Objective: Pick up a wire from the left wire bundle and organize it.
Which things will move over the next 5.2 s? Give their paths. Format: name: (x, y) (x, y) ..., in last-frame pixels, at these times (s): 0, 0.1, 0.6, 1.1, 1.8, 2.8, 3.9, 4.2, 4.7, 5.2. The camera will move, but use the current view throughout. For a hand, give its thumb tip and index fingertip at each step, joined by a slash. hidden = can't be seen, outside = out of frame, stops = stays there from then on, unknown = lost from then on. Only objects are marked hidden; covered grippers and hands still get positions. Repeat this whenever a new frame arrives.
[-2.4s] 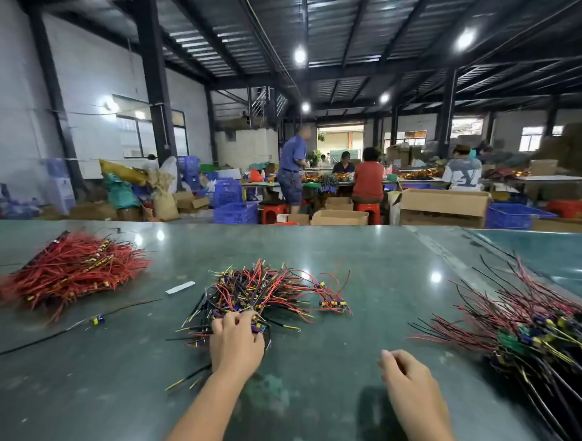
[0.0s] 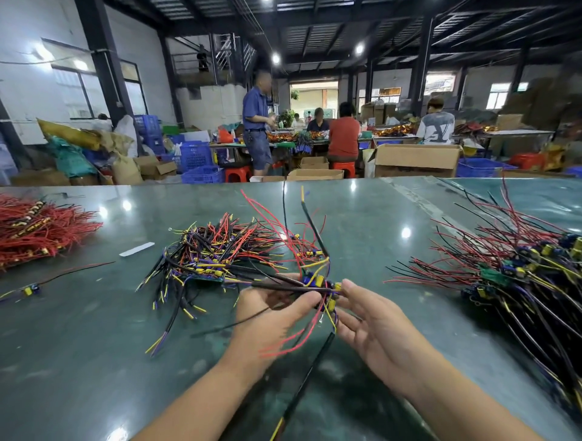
joined circuit board pair with wires: (315, 283) (320, 288) (319, 293) (315, 309) (307, 316) (307, 321) (299, 324) (297, 322) (301, 322) (205, 273)
small circuit board with wires: (328, 293) (333, 296) (336, 296) (338, 306) (332, 309) (333, 311) (330, 310) (330, 308) (333, 309) (358, 290)
small circuit board with wires: (330, 306) (337, 312) (336, 311) (340, 323) (334, 326) (334, 328) (332, 328) (331, 326) (335, 327) (362, 305)
left hand: (318, 300)/(322, 286) (330, 310)/(325, 293) (320, 309)/(318, 295) (327, 317)/(328, 308) (314, 308)/(326, 307) (316, 308)/(327, 310) (309, 305)/(321, 310) (307, 305)/(319, 309) (313, 306)/(322, 310) (214, 268)/(220, 273)
right hand: (338, 289)/(325, 288) (338, 289)/(325, 287) (340, 311)/(329, 294) (329, 313)/(326, 310) (333, 313)/(320, 310) (332, 313)/(320, 316) (333, 315)/(319, 315) (331, 312)/(317, 313) (329, 313)/(314, 314) (352, 288)/(346, 290)

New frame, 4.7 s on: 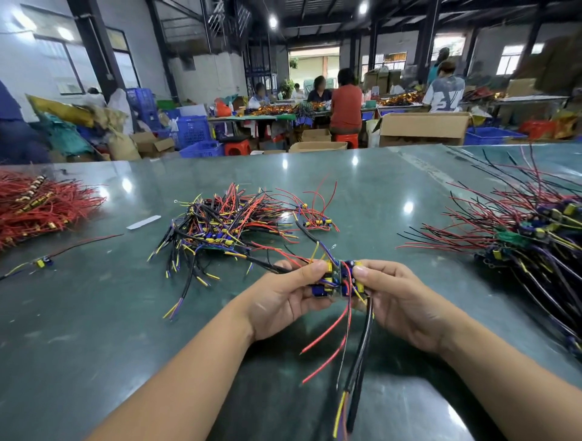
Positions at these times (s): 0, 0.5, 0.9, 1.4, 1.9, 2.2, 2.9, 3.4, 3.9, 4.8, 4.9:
joined circuit board pair with wires: (324, 278) (217, 240) (216, 258) (225, 261) stops
small circuit board with wires: (351, 270) (374, 252) (356, 262) (325, 277) (331, 272) (333, 274) (335, 275) (332, 274) (334, 275) (329, 267) (334, 265)
small circuit board with wires: (353, 287) (379, 266) (361, 275) (343, 282) (346, 280) (348, 278) (352, 280) (350, 275) (352, 278) (395, 280) (414, 281)
left hand: (330, 268)/(339, 272) (225, 236)/(230, 241) (224, 258)/(204, 270) (336, 280)/(344, 275) (331, 274)/(335, 269) (337, 279)/(340, 271) (337, 281)/(337, 276) (334, 278)/(334, 276) (336, 278)/(345, 271) (324, 263)/(333, 250) (329, 261)/(338, 252)
right hand: (347, 274)/(330, 276) (368, 251)/(362, 252) (354, 255)/(363, 265) (326, 285)/(321, 276) (354, 262)/(336, 270) (348, 285)/(332, 276) (345, 283)/(334, 277) (337, 282)/(330, 273) (348, 280)/(336, 276) (395, 272)/(392, 277) (413, 269)/(390, 260)

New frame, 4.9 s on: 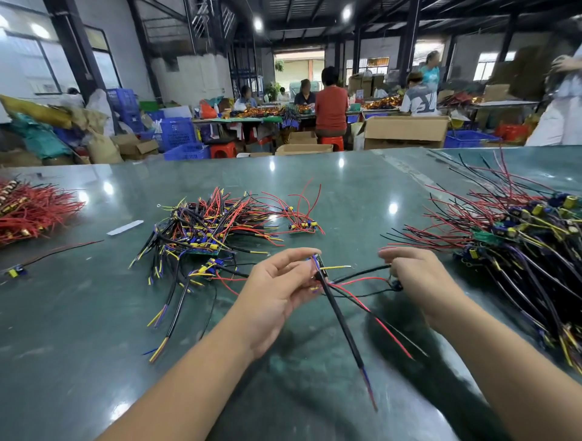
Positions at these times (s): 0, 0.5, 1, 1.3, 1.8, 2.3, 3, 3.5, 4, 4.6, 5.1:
small circuit board with wires: (318, 268) (314, 265) (325, 278) (325, 265) (336, 251) (325, 259) (335, 269) (341, 276) (347, 263) (355, 260) (348, 262)
small circuit board with wires: (396, 282) (423, 289) stops
left hand: (313, 264)/(321, 255) (310, 259)/(305, 255) (318, 278)/(330, 242) (299, 247)/(312, 238) (305, 259)/(314, 250) (316, 262)/(325, 265) (325, 271)/(335, 279) (334, 278)/(342, 287) (310, 254)/(329, 286) (314, 258)/(319, 254) (318, 270)/(336, 262)
right hand: (395, 270)/(373, 261) (319, 276)/(312, 257) (330, 275)/(320, 281) (342, 256)/(331, 252) (358, 249)/(352, 234) (340, 263)/(341, 249) (354, 238)/(324, 243) (433, 229)/(400, 236) (333, 267)/(334, 271) (355, 254)/(348, 258) (347, 259)/(339, 262)

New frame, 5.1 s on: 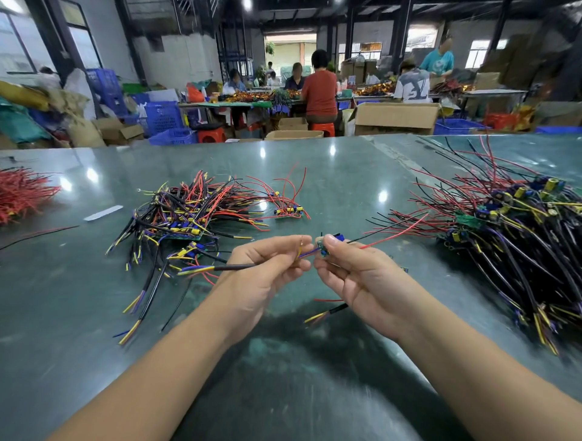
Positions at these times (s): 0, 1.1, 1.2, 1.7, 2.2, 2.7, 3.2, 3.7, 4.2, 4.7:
small circuit board with wires: (329, 245) (330, 246) (330, 248) (330, 243) (342, 244) (338, 244) (333, 238) (345, 244) (440, 180) hidden
left hand: (299, 253)/(316, 244) (303, 261)/(305, 257) (301, 261)/(305, 258) (295, 248)/(303, 237) (316, 268)/(313, 251) (299, 255)/(300, 246) (301, 252)/(298, 240) (309, 255)/(308, 245) (326, 274)/(296, 213) (306, 256)/(299, 219)
right hand: (328, 241)/(320, 244) (307, 263)/(309, 253) (307, 262)/(306, 253) (319, 246)/(309, 243) (329, 239)/(328, 237) (311, 256)/(317, 239) (321, 246)/(316, 241) (353, 222)/(333, 236) (434, 163)/(436, 159) (431, 256)/(421, 236)

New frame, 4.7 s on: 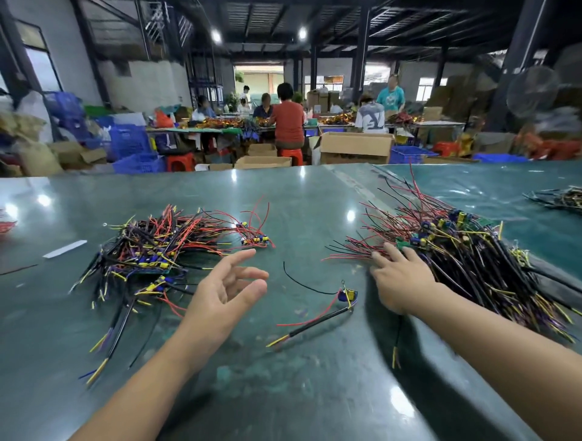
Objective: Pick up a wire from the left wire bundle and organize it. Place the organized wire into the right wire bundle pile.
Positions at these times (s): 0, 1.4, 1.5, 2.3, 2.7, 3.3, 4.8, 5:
small circuit board with wires: (346, 296) (288, 307) (287, 304) (277, 313) (286, 318) (274, 300) (254, 303) (252, 301)
left hand: (264, 286)/(259, 253) (285, 309)/(286, 290) (285, 306)/(287, 293) (230, 263)/(248, 267) (196, 250)/(219, 256) (272, 284)/(283, 288) (274, 308)/(277, 303) (277, 306)/(275, 300)
right hand: (377, 277)/(370, 260) (286, 304)/(276, 306) (286, 302)/(276, 303) (282, 312)/(274, 313) (289, 316)/(281, 319) (281, 302)/(285, 276) (283, 319)/(284, 334) (284, 313)/(288, 326)

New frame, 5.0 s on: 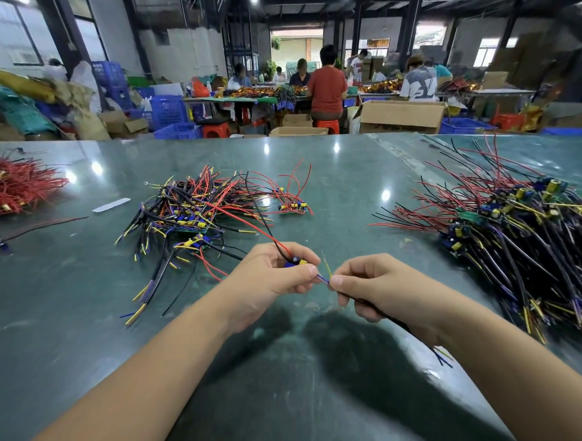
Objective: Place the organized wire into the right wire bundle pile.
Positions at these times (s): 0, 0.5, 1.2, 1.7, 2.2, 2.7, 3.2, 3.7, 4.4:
joined circuit board pair with wires: (192, 242) (192, 242) (192, 242) (192, 242) (192, 242) (192, 242) (193, 242) (197, 224) (319, 255)
small circuit board with wires: (295, 265) (291, 261) (273, 246) (263, 244) (339, 215) (386, 227) (431, 240) stops
left hand: (320, 273)/(320, 266) (316, 261)/(320, 262) (294, 242)/(294, 242) (284, 236)/(285, 234) (317, 252)/(286, 221) (263, 211)/(280, 199) (204, 257)/(192, 239) (208, 219)/(204, 231) (316, 243)/(329, 240)
right hand: (328, 281)/(333, 295) (326, 272)/(330, 279) (337, 261)/(367, 296) (347, 255)/(385, 276) (376, 234)/(356, 208) (430, 249)/(418, 236) (350, 269)/(341, 267) (343, 271)/(333, 271) (330, 251)/(315, 240)

